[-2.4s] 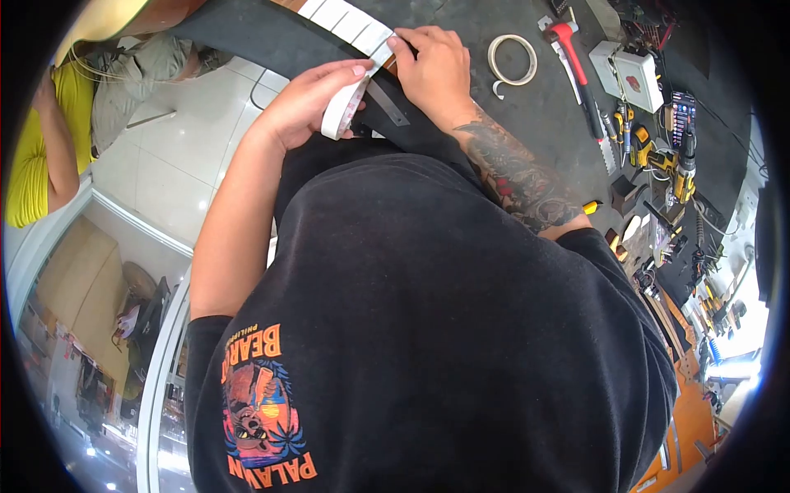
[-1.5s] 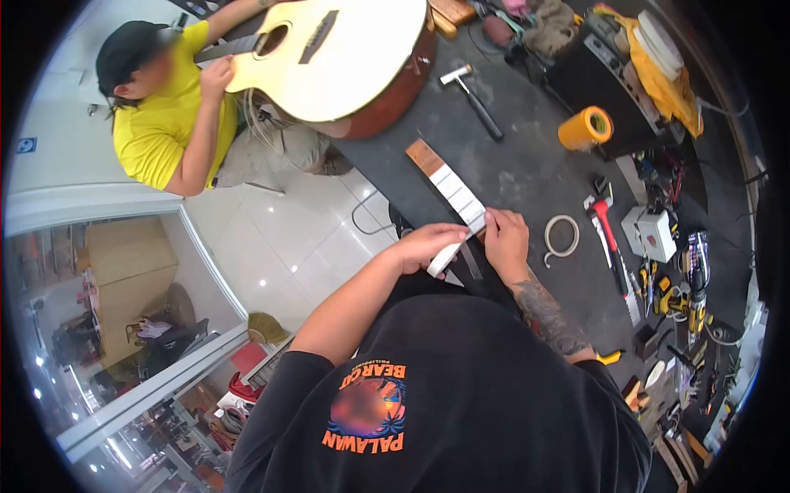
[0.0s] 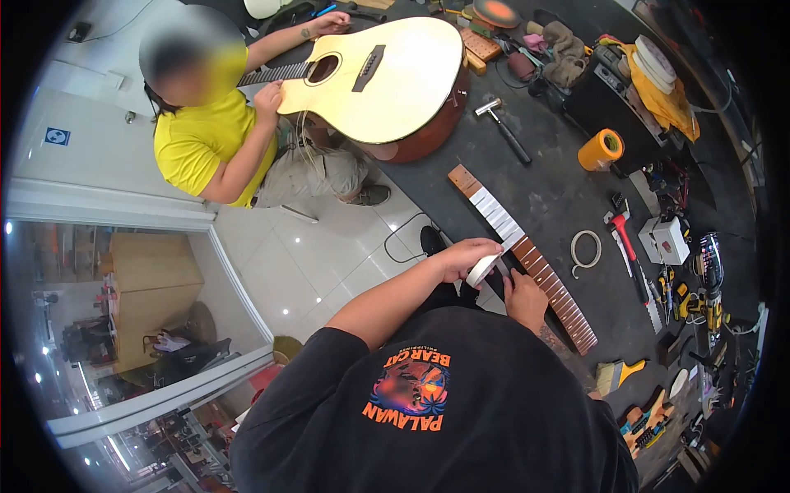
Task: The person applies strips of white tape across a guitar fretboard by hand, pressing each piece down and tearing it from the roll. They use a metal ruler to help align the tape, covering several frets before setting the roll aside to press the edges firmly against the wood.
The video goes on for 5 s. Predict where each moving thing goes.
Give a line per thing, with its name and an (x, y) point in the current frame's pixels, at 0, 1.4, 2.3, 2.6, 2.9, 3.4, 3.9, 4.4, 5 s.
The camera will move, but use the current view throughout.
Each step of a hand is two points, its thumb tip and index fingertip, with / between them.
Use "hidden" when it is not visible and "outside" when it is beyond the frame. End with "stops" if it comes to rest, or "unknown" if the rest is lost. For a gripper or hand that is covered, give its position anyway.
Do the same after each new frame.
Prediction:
white tape roll: (481, 270) (481, 269) (480, 272) (450, 279) (426, 289) (365, 275) (287, 256) (279, 254) (277, 248)
small metal ruler: (504, 270) (515, 256) (501, 256) (503, 271) (507, 278) stops
left hand: (501, 246)/(503, 252) (499, 245)/(501, 254) (500, 251)/(500, 256) (460, 259)/(467, 265) (433, 266)/(442, 270) (364, 249)/(377, 253) (289, 239)/(295, 247) (285, 237)/(290, 249) (284, 233)/(289, 244)
right hand: (508, 278)/(514, 271) (522, 265)/(523, 255) (513, 264)/(511, 257) (515, 274)/(519, 266) (505, 241)/(520, 223) (501, 242)/(517, 219) (510, 249)/(520, 216) (529, 268)/(541, 238) (526, 259)/(538, 246)

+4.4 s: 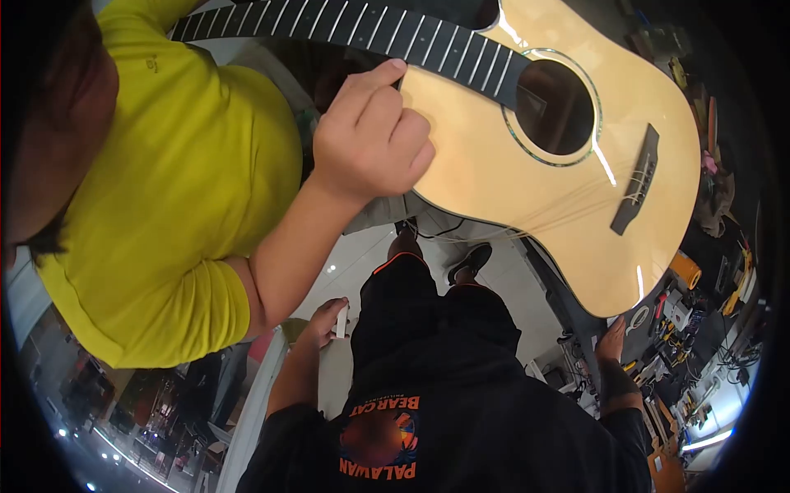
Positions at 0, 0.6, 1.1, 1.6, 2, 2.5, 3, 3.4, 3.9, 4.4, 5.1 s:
white tape roll: (342, 322) (338, 316) (333, 313) (335, 305) (337, 306) (361, 330) (408, 383) (384, 371) (352, 368) (374, 367) (365, 365)
left hand: (345, 300)/(348, 303) (342, 294)/(345, 298) (338, 290)/(340, 294) (340, 284)/(340, 287) (345, 283)/(342, 286) (370, 310)/(363, 307) (415, 370)/(407, 364) (391, 357)/(386, 349) (351, 357)/(349, 349) (375, 356)/(371, 347) (367, 351)/(366, 344)

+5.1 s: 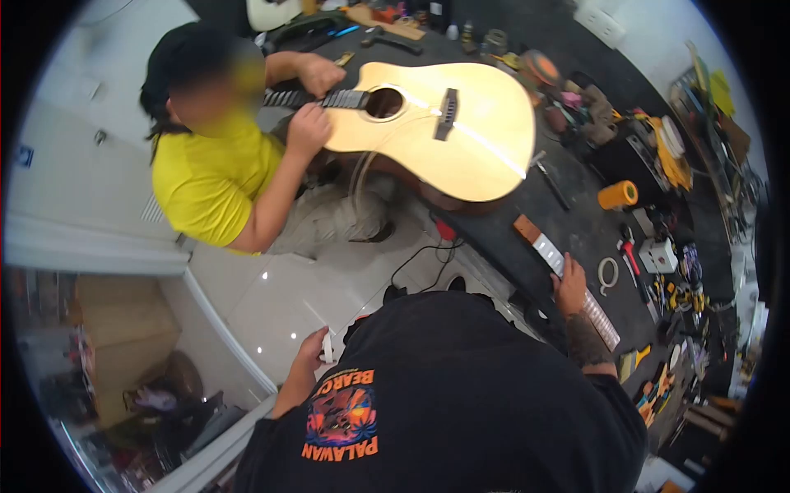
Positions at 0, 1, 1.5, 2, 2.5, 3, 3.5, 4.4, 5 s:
white tape roll: (327, 348) (583, 327) (591, 329) (587, 327) (587, 329) (577, 327) (565, 316) (555, 307) (555, 308)
left hand: (327, 326)/(330, 331) (590, 340)/(583, 294) (596, 348)/(591, 293) (593, 345)/(588, 292) (594, 345)/(582, 291) (582, 342)/(572, 301) (578, 310)/(560, 292) (570, 285)/(561, 286) (571, 285)/(561, 285)
right hand: (553, 276)/(570, 253) (592, 314)/(583, 307) (593, 314)/(589, 311) (590, 310)/(578, 312) (584, 312)/(577, 316) (585, 305)/(576, 308) (583, 269)/(576, 270) (572, 265)/(569, 264) (571, 265)/(568, 264)

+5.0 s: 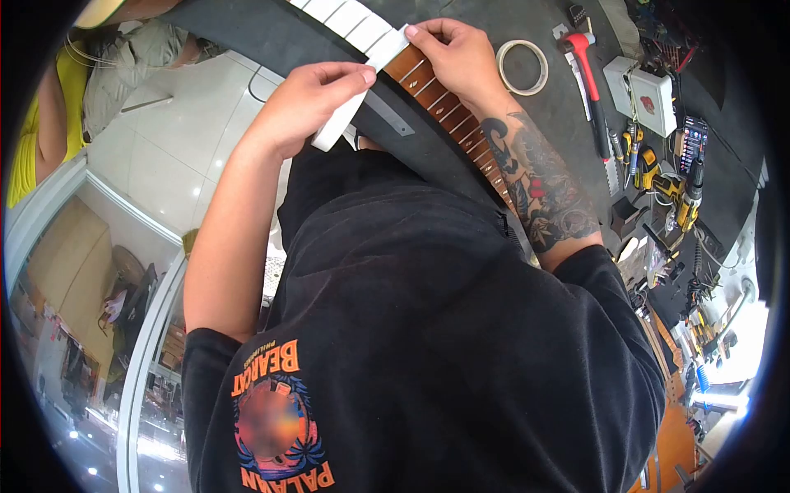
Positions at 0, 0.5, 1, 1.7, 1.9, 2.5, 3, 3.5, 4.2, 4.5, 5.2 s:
right hand: (407, 33)/(413, 34) (408, 32)/(415, 35) (408, 32)/(414, 34) (408, 32)/(414, 34) (407, 31)/(412, 33) (407, 31)/(413, 34) (406, 31)/(413, 34) (404, 31)/(413, 36) (420, 21)/(428, 24) (407, 43)/(412, 38) (400, 38)/(403, 35)

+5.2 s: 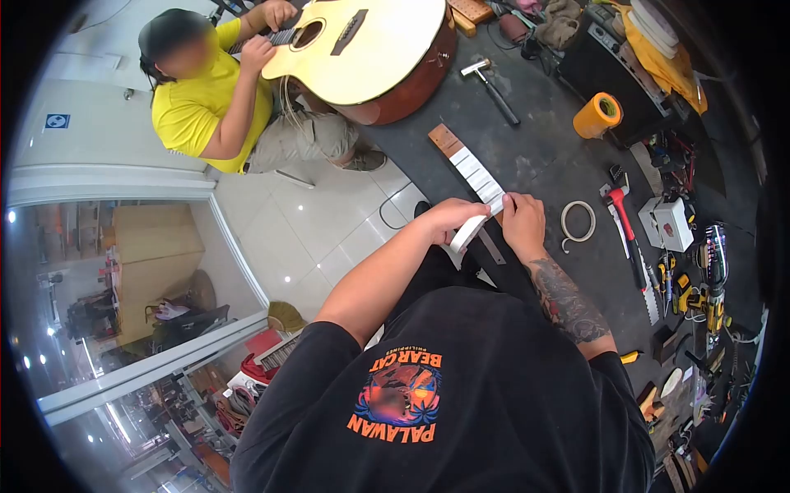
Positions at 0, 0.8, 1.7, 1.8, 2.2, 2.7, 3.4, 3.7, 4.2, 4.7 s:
white tape roll: (467, 234) (468, 233) (466, 234) (466, 234) (465, 237) (466, 236) (428, 245) (415, 245) (400, 244) (399, 245)
small metal ruler: (490, 245) (490, 245) (486, 241) (487, 250) (501, 228) (493, 223) (489, 241) stops
left hand: (490, 208)/(488, 220) (487, 208)/(489, 219) (480, 218)/(486, 218) (479, 219)/(485, 218) (483, 222)/(484, 221) (482, 222)/(484, 221) (438, 232)/(449, 229) (421, 230)/(432, 228) (407, 226)/(419, 224) (405, 227)/(417, 225)
right hand: (506, 197)/(508, 196) (520, 224)/(528, 216) (489, 255)/(494, 255) (490, 265)/(495, 267) (504, 243)/(509, 237) (500, 237)/(504, 231) (498, 251)/(502, 246) (496, 207)/(510, 192) (484, 212)/(504, 189) (487, 213)/(506, 187)

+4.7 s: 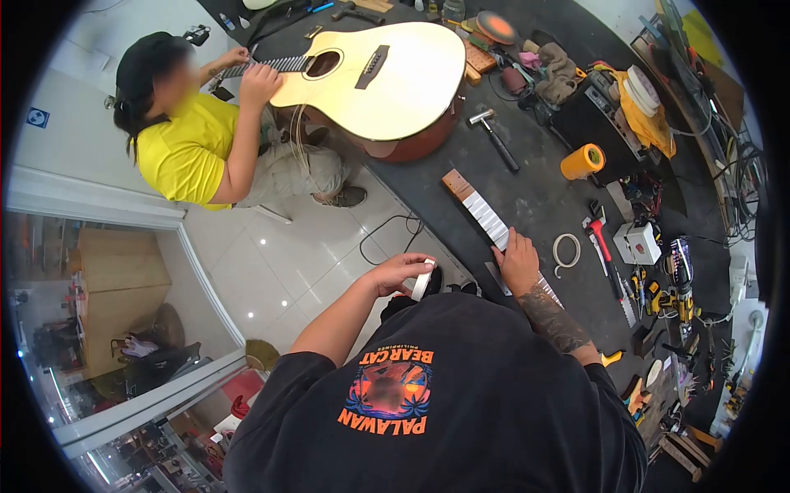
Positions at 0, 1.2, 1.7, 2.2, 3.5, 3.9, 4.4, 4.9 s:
white tape roll: (422, 282) (429, 334) (402, 285) (393, 294) (417, 288) (440, 282) (445, 278) (434, 267)
left hand: (431, 265)/(435, 262) (434, 318)/(433, 309) (407, 267)/(409, 261) (393, 278)/(398, 272) (421, 281)/(412, 253) (448, 288)/(441, 237) (454, 290)/(452, 233) (432, 296)/(444, 223)
right hand: (495, 249)/(513, 226) (497, 249)/(514, 228) (496, 248)/(512, 228) (497, 242)/(512, 221) (480, 261)/(487, 241) (464, 251)/(460, 244) (457, 255)/(455, 249) (447, 247)/(451, 245)

